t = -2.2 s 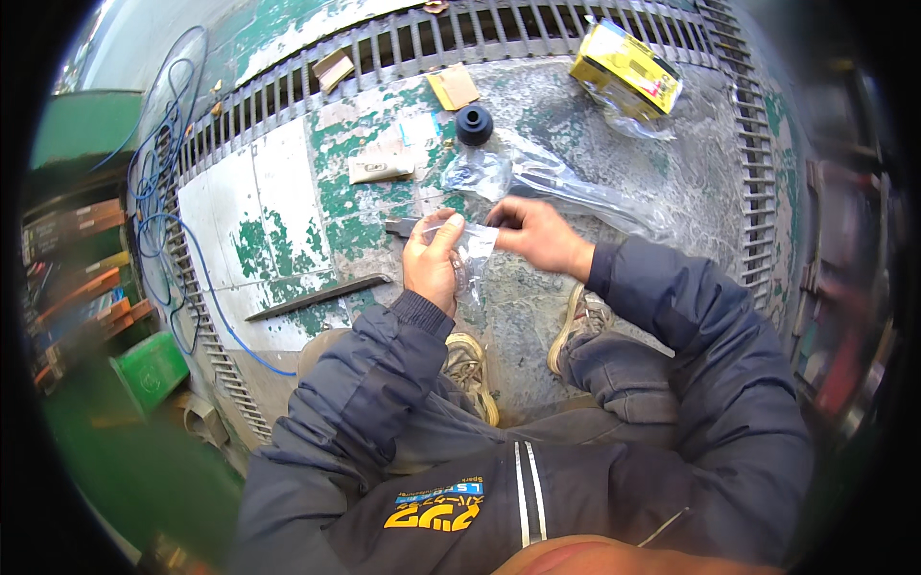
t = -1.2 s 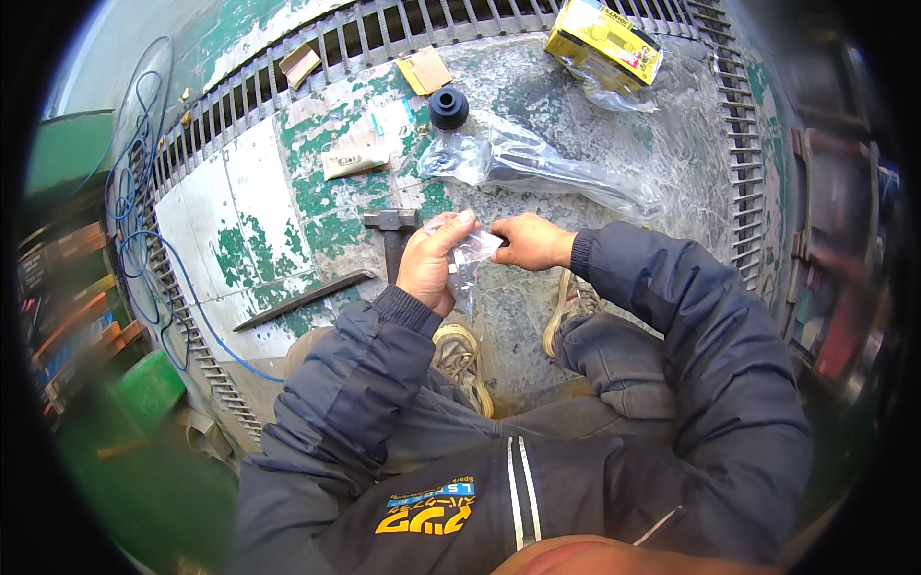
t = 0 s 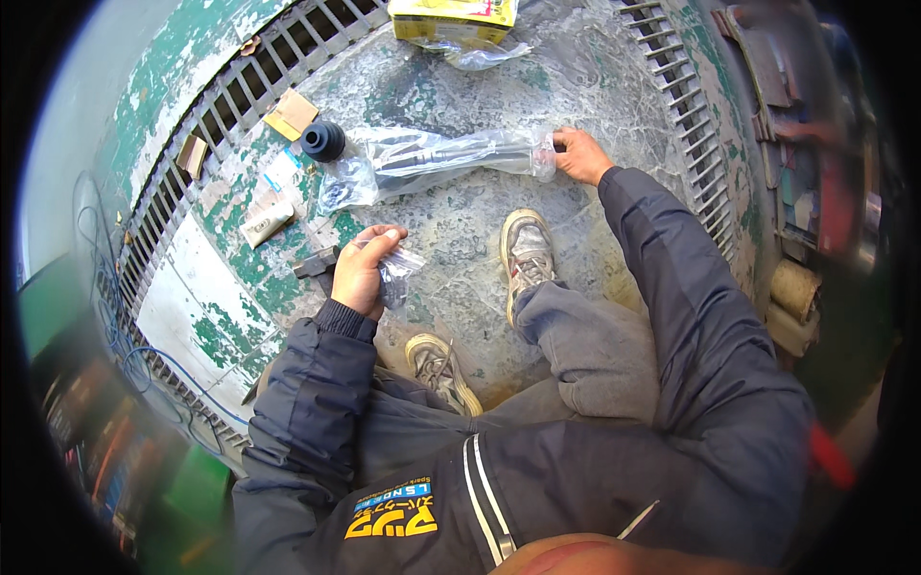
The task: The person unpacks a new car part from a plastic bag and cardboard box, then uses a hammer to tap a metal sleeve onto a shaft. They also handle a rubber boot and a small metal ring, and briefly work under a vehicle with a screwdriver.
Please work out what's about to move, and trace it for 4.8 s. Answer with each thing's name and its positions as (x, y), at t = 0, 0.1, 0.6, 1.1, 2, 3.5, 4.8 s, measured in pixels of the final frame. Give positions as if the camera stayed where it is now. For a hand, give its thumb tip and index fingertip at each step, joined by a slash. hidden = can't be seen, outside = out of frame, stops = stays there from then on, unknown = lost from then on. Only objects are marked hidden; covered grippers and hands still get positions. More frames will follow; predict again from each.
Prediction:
small clear zip bag: (399, 270) (396, 269) (395, 265) (397, 261) (362, 225) hidden (394, 306)
long clear plastic bag: (439, 155) (436, 157) (440, 156) (433, 163) (433, 171) (461, 189) (418, 180)
steel axle shaft with CV joint housing: (458, 154) (455, 155) (454, 154) (447, 162) (454, 176) (633, 172) (482, 223)
left hand: (393, 231)/(401, 229) (388, 231)/(396, 228) (385, 231)/(393, 230) (385, 226)/(392, 226) (346, 196)/(348, 198) (396, 221)/(379, 217) (410, 273)/(403, 244)
right hand: (543, 152)/(544, 142) (540, 151)/(541, 139) (550, 154)/(542, 141) (537, 176)/(539, 174) (519, 193)/(515, 172) (663, 208)/(673, 205) (542, 166)/(547, 164)

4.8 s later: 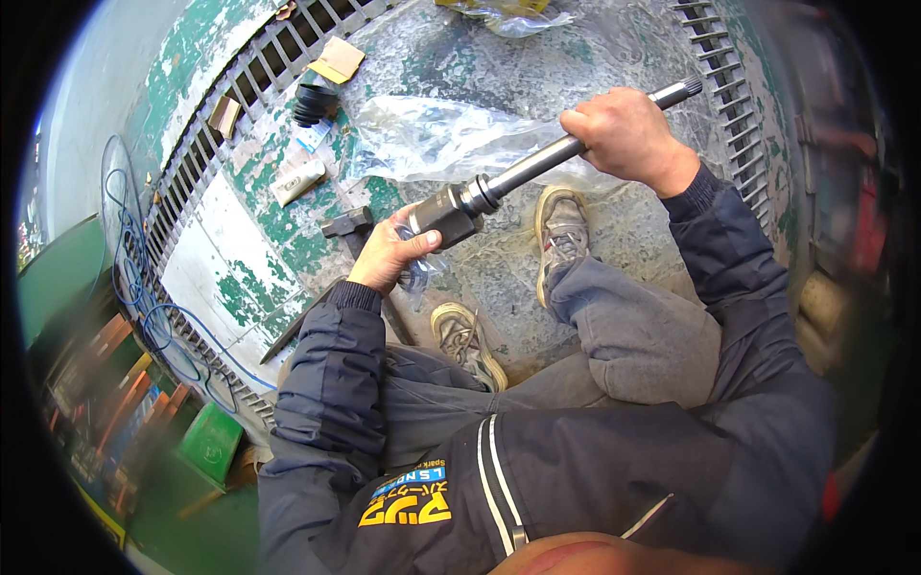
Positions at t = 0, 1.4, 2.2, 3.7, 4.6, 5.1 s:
small clear zip bag: (420, 269) (403, 262) (419, 275) (472, 335) (435, 302) (454, 305)
steel axle shaft with CV joint housing: (515, 177) (507, 182) (518, 185) (533, 208) (530, 234) (513, 257)
left hand: (439, 235)/(435, 207) (438, 245)/(418, 202) (457, 259)/(433, 214) (492, 297)/(492, 284) (488, 293)/(478, 262) (492, 276)/(502, 265)
right hand: (582, 134)/(587, 132) (584, 149)/(582, 145) (585, 141)/(586, 137) (568, 128)/(570, 132) (546, 163)/(547, 168) (523, 176)/(525, 179)

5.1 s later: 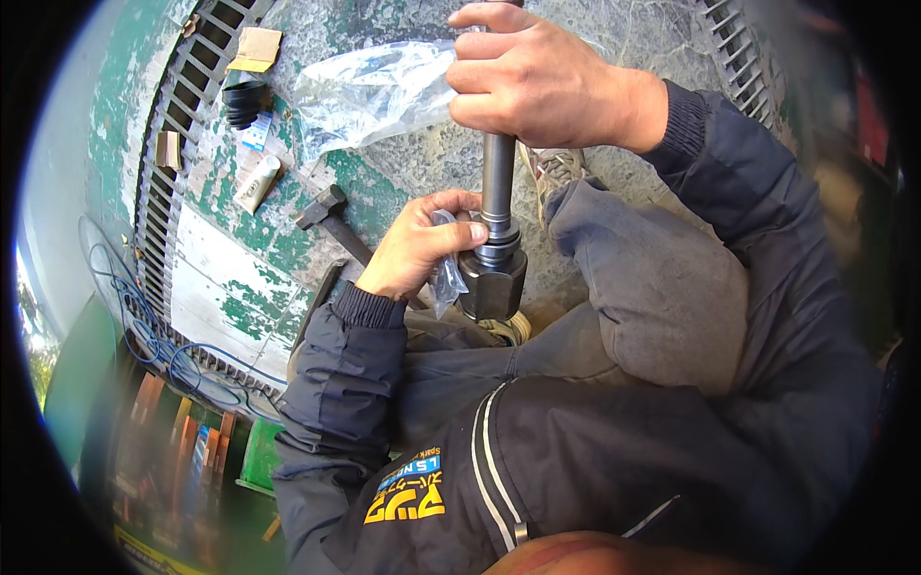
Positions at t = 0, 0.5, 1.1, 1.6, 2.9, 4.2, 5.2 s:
small clear zip bag: (446, 273) (450, 284) (452, 283) (454, 281) (457, 271) (412, 246) (415, 251)
steel axle shaft with CV joint housing: (498, 204) (512, 206) (508, 198) (508, 197) (502, 197) (489, 118) (496, 135)
left hand: (481, 231)/(491, 213) (482, 232)/(502, 220) (485, 237)/(497, 208) (489, 240)/(498, 209) (483, 227)/(494, 195) (374, 183)/(420, 179) (419, 198)/(420, 182)
right hand: (484, 106)/(487, 109) (512, 115)/(512, 120) (508, 105)/(505, 109) (503, 100)/(507, 109) (492, 107)/(499, 109) (554, 73)/(542, 68) (547, 112)/(540, 102)

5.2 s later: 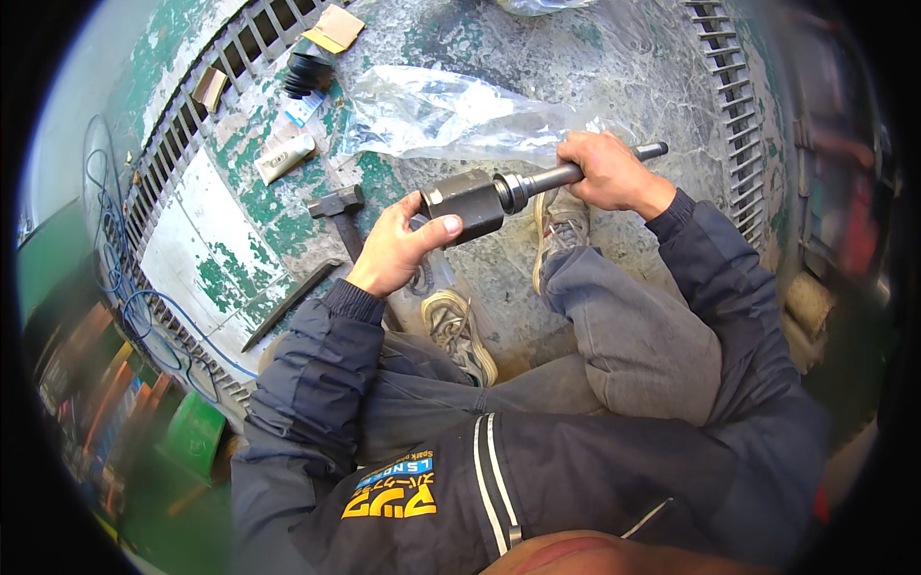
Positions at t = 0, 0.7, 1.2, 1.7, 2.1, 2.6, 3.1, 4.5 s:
small clear zip bag: (430, 266) (421, 271) (419, 261) (432, 264) (434, 260) (399, 268) (421, 262) hidden
steel axle shaft with CV joint housing: (530, 185) (526, 182) (507, 158) (590, 203) (558, 200) (542, 193) (552, 187) (550, 214)
left hand: (455, 218)/(450, 206) (452, 220)/(432, 194) (443, 223)/(417, 195) (458, 225)/(436, 201) (442, 226)/(447, 203) (389, 229)/(436, 178) (416, 217)/(426, 178) (464, 273)/(453, 241)
right hand: (574, 179)/(571, 169) (537, 196)/(550, 181) (531, 180)/(544, 170) (561, 183)/(546, 162) (550, 191)/(531, 168) (549, 187)/(534, 169) (556, 182)/(542, 166) (550, 206)/(553, 194)

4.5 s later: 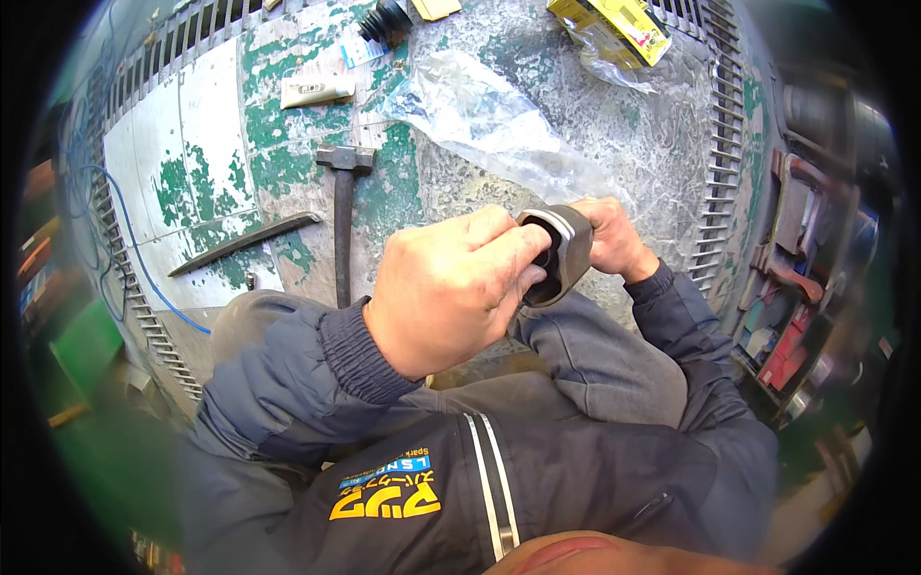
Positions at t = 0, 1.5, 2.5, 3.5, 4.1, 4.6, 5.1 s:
long clear plastic bag: (492, 129) (492, 129) (492, 129) (492, 129) (454, 138) (531, 152) (573, 88)
steel axle shaft with CV joint housing: (557, 250) (514, 254) (404, 329) (436, 303) (402, 326) (396, 298) (403, 294)
left hand: (527, 271)/(542, 240) (523, 306)/(526, 192) (493, 409)/(411, 301) (450, 369)/(419, 253) (423, 356)/(391, 290) (417, 333)/(378, 254) (425, 330)/(387, 240)
right hand: (560, 243)/(566, 234) (477, 236)/(468, 198) (413, 259)/(420, 230) (510, 216)/(486, 165) (422, 95)/(414, 81) (476, 53)/(475, 46) (598, 0)/outside

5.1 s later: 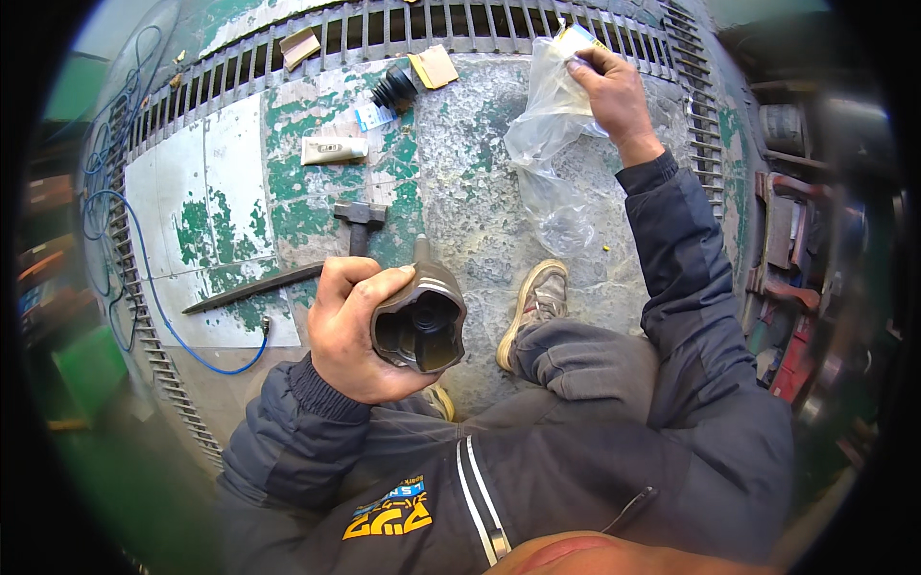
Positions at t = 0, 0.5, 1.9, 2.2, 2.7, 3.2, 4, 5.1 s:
long clear plastic bag: (555, 144) (580, 123) hidden (647, 109) (627, 236) (596, 154) stops
steel axle shaft with CV joint housing: (420, 313) (413, 308) (401, 309) (391, 310) (382, 293) (376, 304) (403, 301) (375, 246)
black coil spring: (429, 313) (419, 306) (406, 306) (395, 309) (384, 295) (381, 304) (408, 299) (381, 243)
metal tripod bearing: hidden hidden (538, 168) (538, 168) (538, 168) (538, 168) (544, 168) (233, 149)
left hand: (437, 349)/(409, 266) (437, 344)/(400, 261) (420, 339)/(392, 260) (423, 351)/(376, 260) (416, 337)/(373, 246) (407, 343)/(362, 254) (422, 333)/(390, 251) (413, 282)/(358, 205)
right hand: (570, 63)/(568, 60) (630, 27)/(625, 26) unknown

